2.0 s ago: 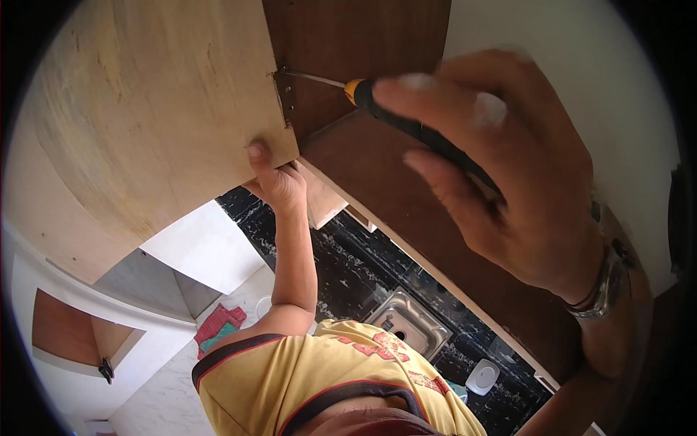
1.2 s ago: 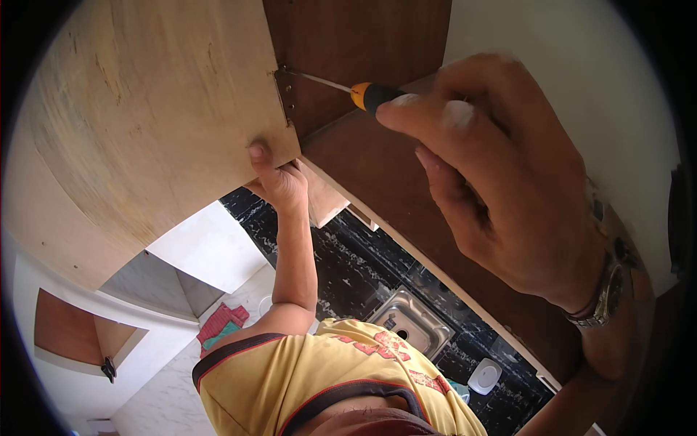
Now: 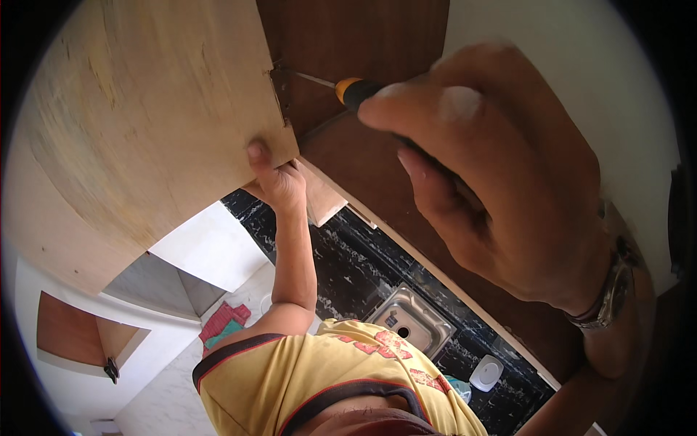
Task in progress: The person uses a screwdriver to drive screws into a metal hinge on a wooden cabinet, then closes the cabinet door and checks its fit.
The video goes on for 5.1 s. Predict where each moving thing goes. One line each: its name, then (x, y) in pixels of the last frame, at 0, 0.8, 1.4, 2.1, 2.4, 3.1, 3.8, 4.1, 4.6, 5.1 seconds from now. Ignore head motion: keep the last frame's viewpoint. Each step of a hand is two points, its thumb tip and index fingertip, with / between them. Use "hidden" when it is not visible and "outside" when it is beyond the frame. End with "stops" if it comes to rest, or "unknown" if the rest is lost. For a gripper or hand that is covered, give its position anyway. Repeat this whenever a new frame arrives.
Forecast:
black and yellow screwdriver: (356, 94) (353, 93) (366, 84) (321, 63) (321, 78) (358, 40) (349, 48) (341, 76) (337, 78) (366, 78)
plywood cabinet door: (150, 117) (149, 117) (149, 114) (147, 132) (150, 136) (151, 136) (154, 137) (152, 138) (148, 131) (144, 129)
small metal screw: (282, 70) (283, 70) (270, 60) (251, 63) (260, 71) (270, 68) (275, 69) stops
right hand: (418, 141)/(385, 96) (435, 133)/(381, 95) (432, 123)/(388, 89) (436, 106)/(419, 68) (440, 114)/(425, 77) outside/(464, 2) (465, 18)/(466, 7) (461, 82)/(454, 53) (447, 120)/(407, 104) (454, 134)/(421, 88)

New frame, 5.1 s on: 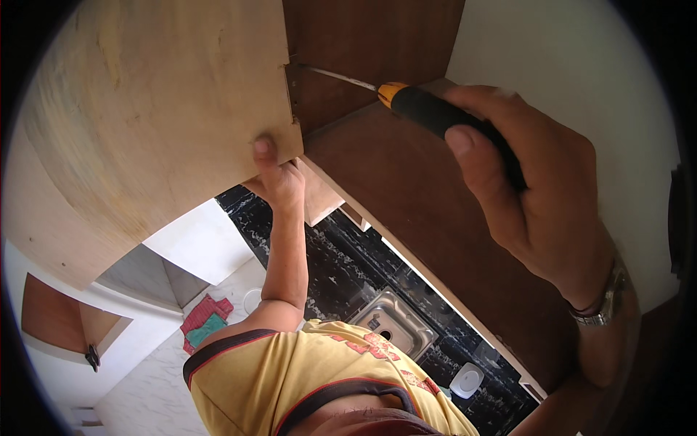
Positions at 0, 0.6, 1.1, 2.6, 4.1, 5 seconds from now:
black and yellow screwdriver: (412, 104) (493, 115) (489, 142) (502, 145) stops
plywood cabinet door: (156, 113) (162, 108) (151, 111) (129, 106) (122, 108) (128, 115)
small metal screw: (302, 66) (298, 66) (295, 65) (275, 66) (271, 69) (278, 78)
left hand: (259, 142)/(231, 120) (267, 136)/(237, 111) (253, 154)/(230, 123) (243, 152)/(226, 119) (231, 159)/(218, 126) (234, 170)/(220, 138)
right hand: (471, 158)/(450, 115) (527, 147)/(513, 113) (503, 159)/(508, 142) (297, 69)/(307, 65) (292, 77)/(296, 60) (299, 86)/(296, 69)

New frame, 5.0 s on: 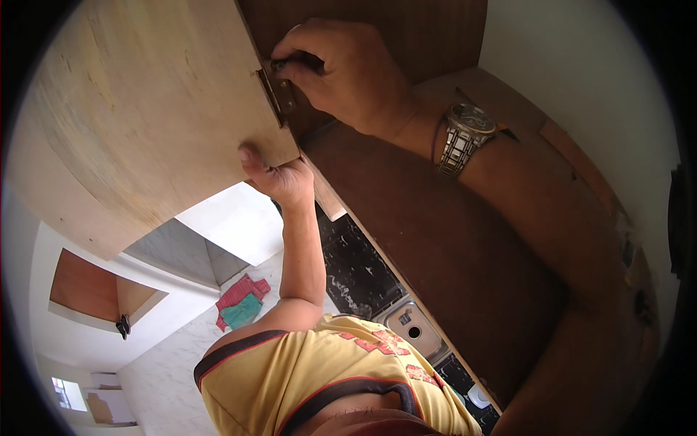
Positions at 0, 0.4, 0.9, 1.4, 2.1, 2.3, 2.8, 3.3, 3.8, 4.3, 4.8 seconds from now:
plywood cabinet door: (145, 107) (141, 109) (142, 109) (136, 114) (135, 106) (136, 104) (137, 108) (117, 111) (122, 117) (125, 114) (127, 109)
left hand: (238, 150)/(232, 122) (233, 144)/(224, 116) (230, 150)/(234, 116) (217, 148)/(222, 113) (241, 140)/(238, 110) (237, 138)/(236, 108) (232, 146)/(232, 118) (218, 133)/(215, 108) (221, 138)/(219, 113) stops
right hand: (284, 71)/(278, 55) (281, 70)/(277, 59) (281, 71)/(283, 66) (269, 67)/(269, 59) (273, 71)/(281, 69) (264, 67)/(278, 68) (264, 75)/(277, 80) (250, 59)/(268, 66) (252, 57)/(258, 56) (257, 56)/(265, 55) (264, 49)/(268, 47)

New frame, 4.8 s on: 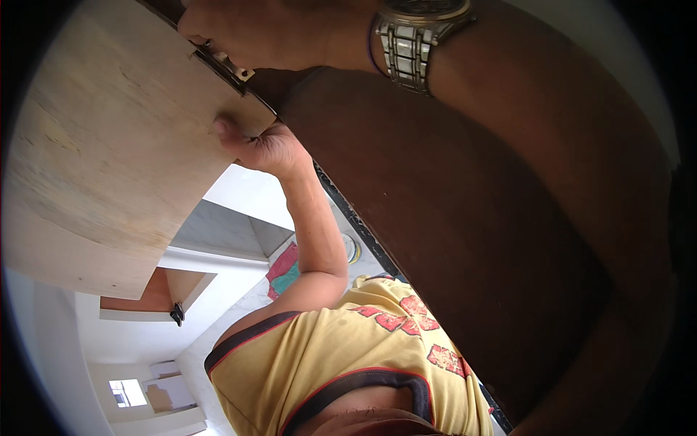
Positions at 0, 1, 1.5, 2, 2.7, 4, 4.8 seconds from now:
plywood cabinet door: (118, 124) (117, 128) (121, 134) (127, 137) (124, 131) (106, 123) (113, 128)
small metal screw: hidden (220, 38) hidden hidden hidden (243, 71) (239, 53)
left hand: (212, 124)/(211, 97) (221, 121)/(216, 97) (220, 127)/(216, 103) (223, 122)/(216, 100) (229, 117)/(221, 93) (222, 128)/(218, 97) (224, 122)/(220, 93)
right hand: (221, 29)/(227, 25) (228, 27)/(230, 19) (236, 57)/(222, 49) (221, 52)/(226, 44) (240, 53)/(232, 28) (247, 76)/(248, 69) (245, 60)/(255, 57)

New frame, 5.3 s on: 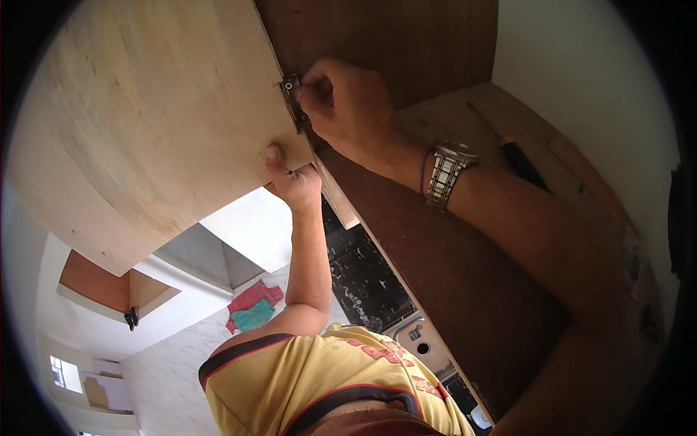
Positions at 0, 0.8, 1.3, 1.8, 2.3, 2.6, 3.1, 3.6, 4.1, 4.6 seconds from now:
plywood cabinet door: (155, 118) (151, 130) (149, 115) (147, 114) (144, 113) (143, 115) (141, 107) stops
small metal screw: (298, 87) (273, 82) (272, 80) (271, 80) stops
left hand: (269, 149)/(258, 121) (254, 142)/(246, 124) (247, 146)/(247, 120) (242, 148)/(250, 120) stops
right hand: (307, 90)/(310, 94) (277, 87)/(278, 78) (286, 91)/(287, 78) (284, 87)/(285, 75) (278, 89)/(282, 74) (277, 83)/(279, 76) (283, 82)/(286, 77) (290, 82)/(288, 70) (291, 85)/(288, 70) (291, 87)/(284, 75)

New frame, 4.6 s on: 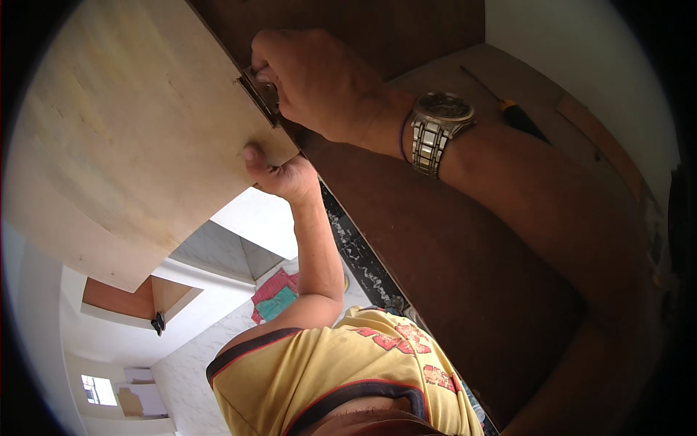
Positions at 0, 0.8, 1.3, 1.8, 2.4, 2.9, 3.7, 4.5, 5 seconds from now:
black and yellow screwdriver: (515, 116) (515, 116) (515, 116) (515, 116) hidden hidden (526, 124) (465, 80) (463, 81)
plywood cabinet door: (134, 129) (145, 133) (141, 132) (149, 135) (161, 148) (158, 154) (180, 140) (186, 148) (188, 149)
left hand: (237, 150)/(247, 122) (241, 149)/(251, 119) (239, 150)/(251, 120) (241, 152)/(246, 124) (246, 147)/(247, 122) (251, 149)/(249, 123) (278, 142)/(273, 128) (275, 134)/(252, 119) (275, 132)/(252, 119)
right hand: (280, 80)/(271, 69) (280, 80)/(269, 73) (277, 77)/(268, 71) (261, 87)/(260, 79) (259, 70)/(266, 65) (268, 76)/(263, 64) (520, 158)/(518, 115) (437, 116)/(397, 67) (433, 113)/(391, 68)

